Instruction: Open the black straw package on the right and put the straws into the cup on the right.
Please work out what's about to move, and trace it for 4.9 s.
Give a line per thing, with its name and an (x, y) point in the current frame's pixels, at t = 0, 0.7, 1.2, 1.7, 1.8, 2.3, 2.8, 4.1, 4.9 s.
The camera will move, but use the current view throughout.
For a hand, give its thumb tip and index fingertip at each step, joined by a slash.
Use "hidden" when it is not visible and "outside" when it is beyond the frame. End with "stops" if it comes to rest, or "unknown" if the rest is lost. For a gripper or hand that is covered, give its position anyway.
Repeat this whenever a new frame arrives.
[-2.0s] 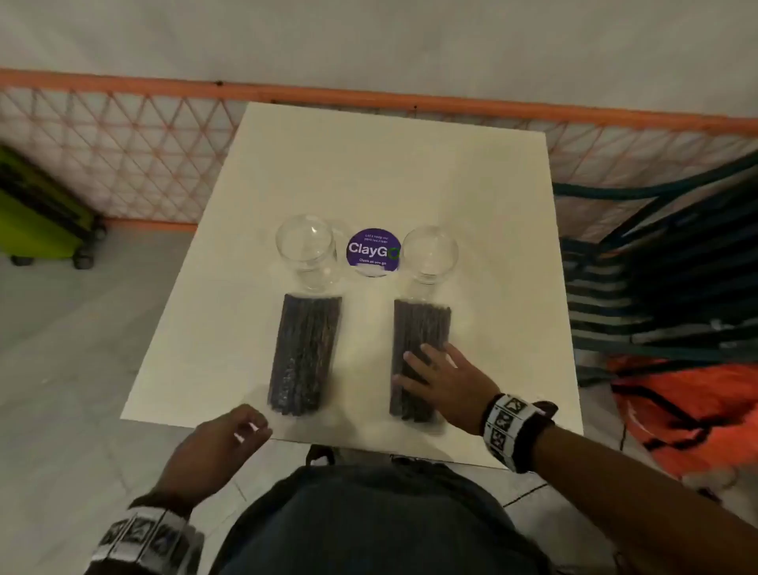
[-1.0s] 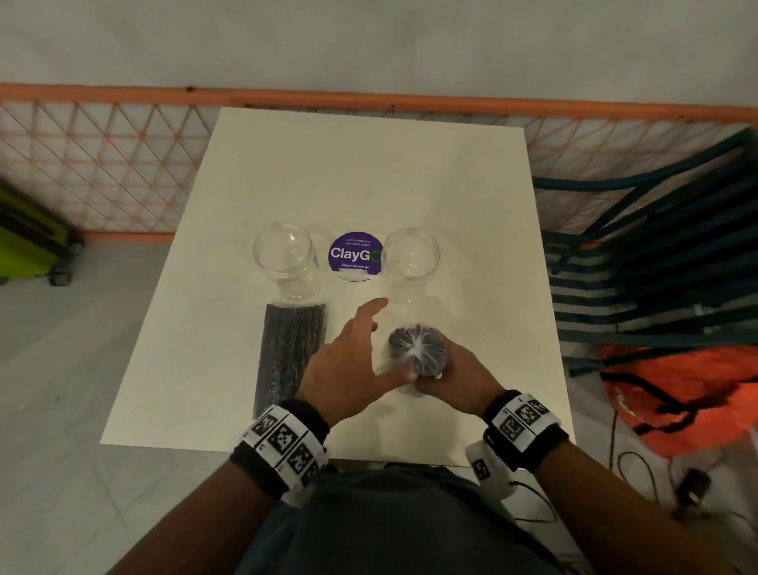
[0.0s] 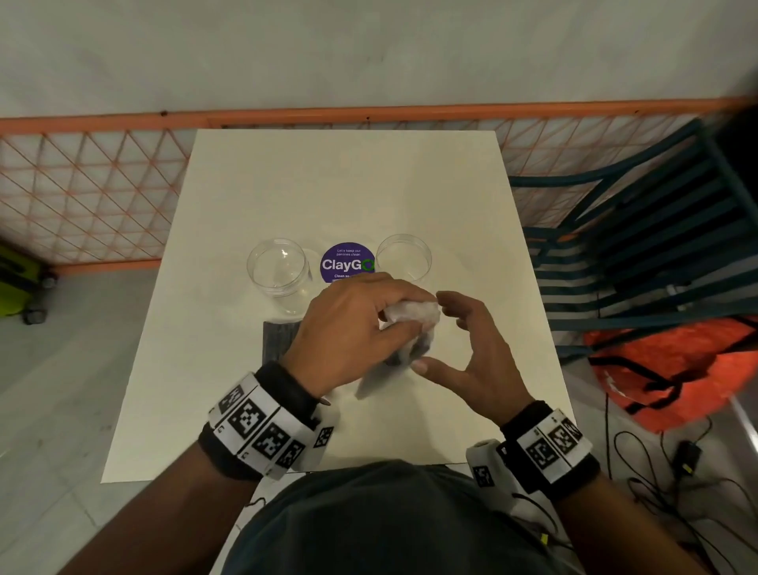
bundle of thin black straws: (397, 353) (412, 348) (406, 348) (409, 335) (409, 339) (417, 340) (402, 357) (420, 349) (417, 348)
clear plastic straw bag: (403, 338) (417, 330) (407, 315) (408, 305) (406, 317) (418, 314) (401, 343) (420, 349) (416, 358)
left hand: (419, 318)/(430, 302) (433, 296)/(429, 279) (415, 281)/(405, 263) (419, 376)/(394, 317) (424, 371)/(400, 326) (421, 357)/(408, 319) (417, 378)/(406, 353) (420, 366)/(413, 327) (429, 368)/(418, 329)
right hand: (416, 363)/(440, 298) (413, 365)/(427, 320) (396, 366)/(413, 321) (406, 368)/(416, 332) (411, 368)/(415, 334) (402, 365)/(420, 325) (409, 376)/(413, 340) (411, 372)/(417, 346) (412, 379)/(418, 350)

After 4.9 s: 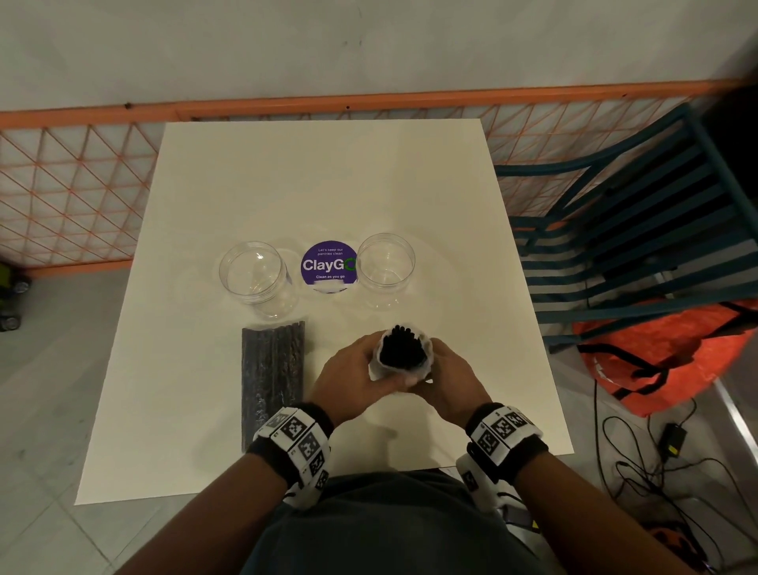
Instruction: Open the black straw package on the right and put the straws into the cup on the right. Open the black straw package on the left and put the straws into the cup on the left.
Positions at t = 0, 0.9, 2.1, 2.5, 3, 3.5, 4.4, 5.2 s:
bundle of thin black straws: (402, 354) (396, 344) (368, 324) (368, 230) (423, 181) (407, 235) (397, 256) (397, 256)
clear plastic straw bag: (400, 365) (394, 363) (347, 345) (348, 237) (450, 114) (423, 168) (542, 139) (433, 394)
left hand: (413, 377)/(402, 335) (417, 372)/(407, 351) (356, 306)/(356, 266) (289, 131)/(346, 178) (365, 236)/(358, 229) (382, 295)/(357, 260) (356, 328)/(349, 317) (410, 368)/(413, 356)
right hand: (397, 386)/(403, 355) (397, 375)/(398, 360) (383, 311)/(373, 284) (361, 256)/(376, 225) (392, 195)/(401, 184) (377, 237)/(397, 236) (538, 153)/(521, 123) (420, 380)/(420, 333)

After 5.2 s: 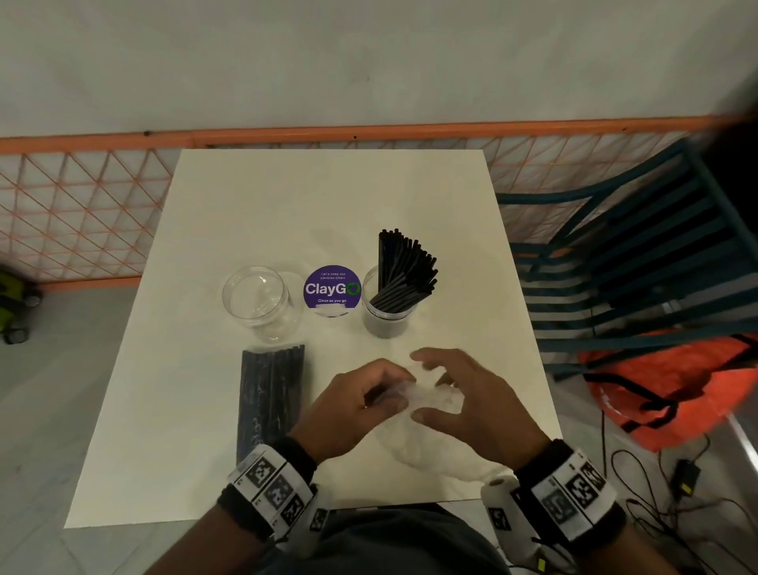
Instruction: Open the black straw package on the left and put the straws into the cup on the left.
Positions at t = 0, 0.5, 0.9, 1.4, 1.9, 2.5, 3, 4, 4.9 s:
clear plastic straw bag: (429, 427) (381, 413) stops
bundle of thick black straws: (270, 401) (270, 401) (270, 401) (268, 400) (254, 399) (248, 377) (223, 399) (226, 402) (258, 388)
clear plastic straw bag: (270, 401) (270, 401) (270, 401) (268, 400) (254, 399) (243, 378) (218, 395) (219, 378) (258, 372)
left hand: (406, 398)/(410, 386) (302, 394)/(297, 388) (244, 422)/(220, 415) (258, 423)/(248, 410) (242, 420)/(221, 357) (216, 385)/(218, 391) (198, 377)/(211, 368) (206, 361)/(172, 325) (258, 420)/(226, 356)
right hand: (415, 412)/(417, 364) (415, 398)/(421, 366) (338, 403)/(340, 391) (272, 444)/(294, 411) (269, 409)/(277, 385) (255, 396)/(276, 338) (305, 350)/(304, 323) (215, 426)/(241, 356) (238, 428)/(259, 361)

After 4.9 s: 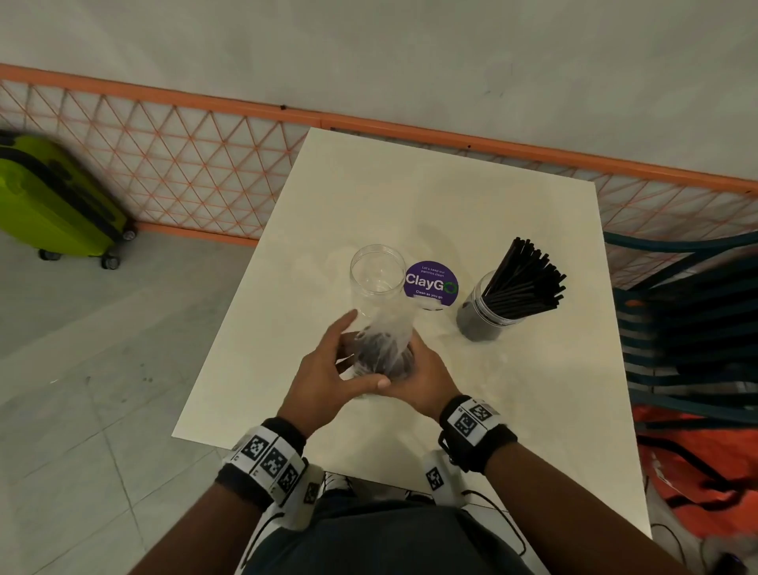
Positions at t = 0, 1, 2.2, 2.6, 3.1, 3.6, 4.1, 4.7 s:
bundle of thick black straws: (381, 354) (372, 362) (376, 361) (392, 351) (367, 340) (339, 290) (399, 200) (395, 232)
clear plastic straw bag: (384, 340) (372, 361) (375, 374) (389, 350) (366, 343) (332, 291) (411, 155) (406, 197)
left hand: (387, 383)/(362, 319) (389, 390)/(368, 361) (379, 392)/(368, 356) (400, 403)/(363, 317) (374, 378)/(362, 326) (315, 226)/(355, 252) (395, 192)/(385, 172) (396, 223)/(388, 208)
right hand: (363, 385)/(382, 331) (365, 403)/(378, 365) (350, 388)/(366, 351) (379, 334)/(379, 326) (407, 342)/(373, 293) (356, 295)/(354, 251) (368, 208)/(391, 178) (369, 236)/(399, 218)

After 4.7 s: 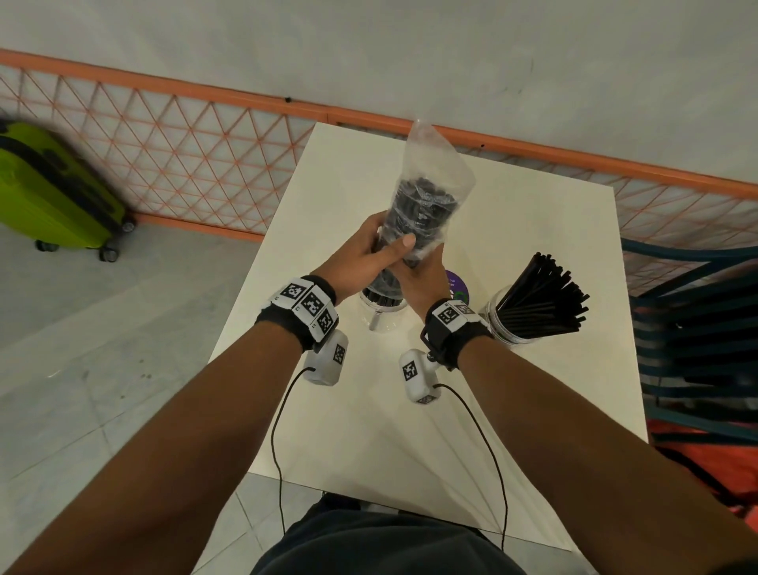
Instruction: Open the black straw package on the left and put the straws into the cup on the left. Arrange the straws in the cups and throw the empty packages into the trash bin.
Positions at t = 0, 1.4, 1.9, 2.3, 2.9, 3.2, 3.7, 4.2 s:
bundle of thick black straws: (406, 243) (395, 278) (395, 278) (395, 278) (395, 278) (407, 271) (394, 268) (406, 271)
clear plastic straw bag: (420, 207) (606, 208) (510, 367) (499, 456) stops
left hand: (410, 239)/(401, 219) (356, 234)/(356, 231) (509, 425)/(498, 350) (479, 421)/(502, 404) (432, 282)/(370, 223) (432, 285)/(406, 246) (413, 282)/(397, 242) (444, 276)/(378, 210)
right hand: (380, 250)/(412, 229) outside/(751, 115) (536, 390)/(542, 384) (520, 462)/(520, 426) (523, 376)/(524, 355) (413, 270)/(436, 215) (383, 266)/(406, 223) (509, 237)/(509, 219)

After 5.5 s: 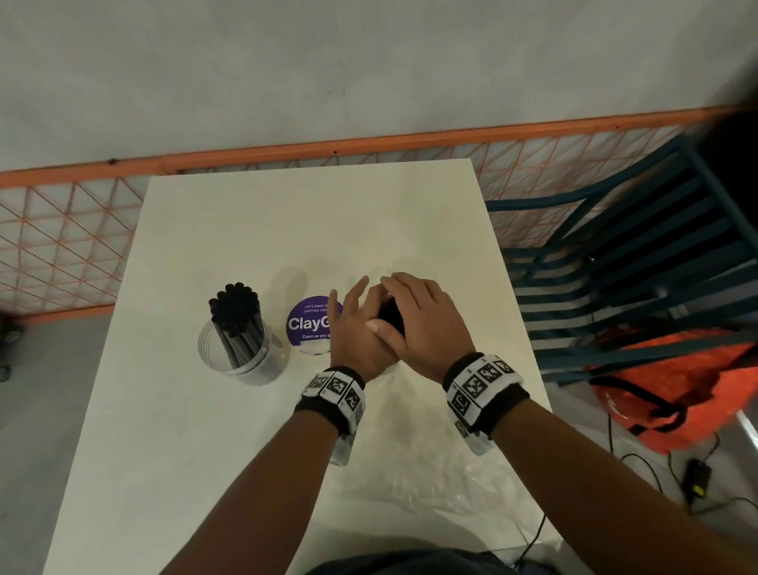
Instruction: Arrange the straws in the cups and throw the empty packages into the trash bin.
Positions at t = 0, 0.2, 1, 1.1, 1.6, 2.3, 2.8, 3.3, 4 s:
clear plastic straw bag: (438, 474) (438, 474) (438, 474) (438, 474) (438, 474) (440, 461) (423, 468) (469, 521) (530, 518)
clear plastic straw bag: (432, 471) (432, 471) (432, 471) (432, 471) (432, 471) (440, 465) (436, 498) (491, 563) (550, 521)
left hand: (404, 329)/(393, 298) (407, 328)/(401, 301) (417, 330)/(405, 300) (414, 330)/(403, 299) (437, 352)/(398, 285) (362, 514)/(343, 442) (443, 461)/(479, 469) outside/(529, 574) outside
right hand: (374, 316)/(386, 281) (375, 313)/(393, 280) (377, 308)/(397, 266) (374, 316)/(394, 274) (446, 286)/(451, 261) (424, 488)/(432, 424) (420, 481)/(453, 461) outside (567, 528)/(566, 514)

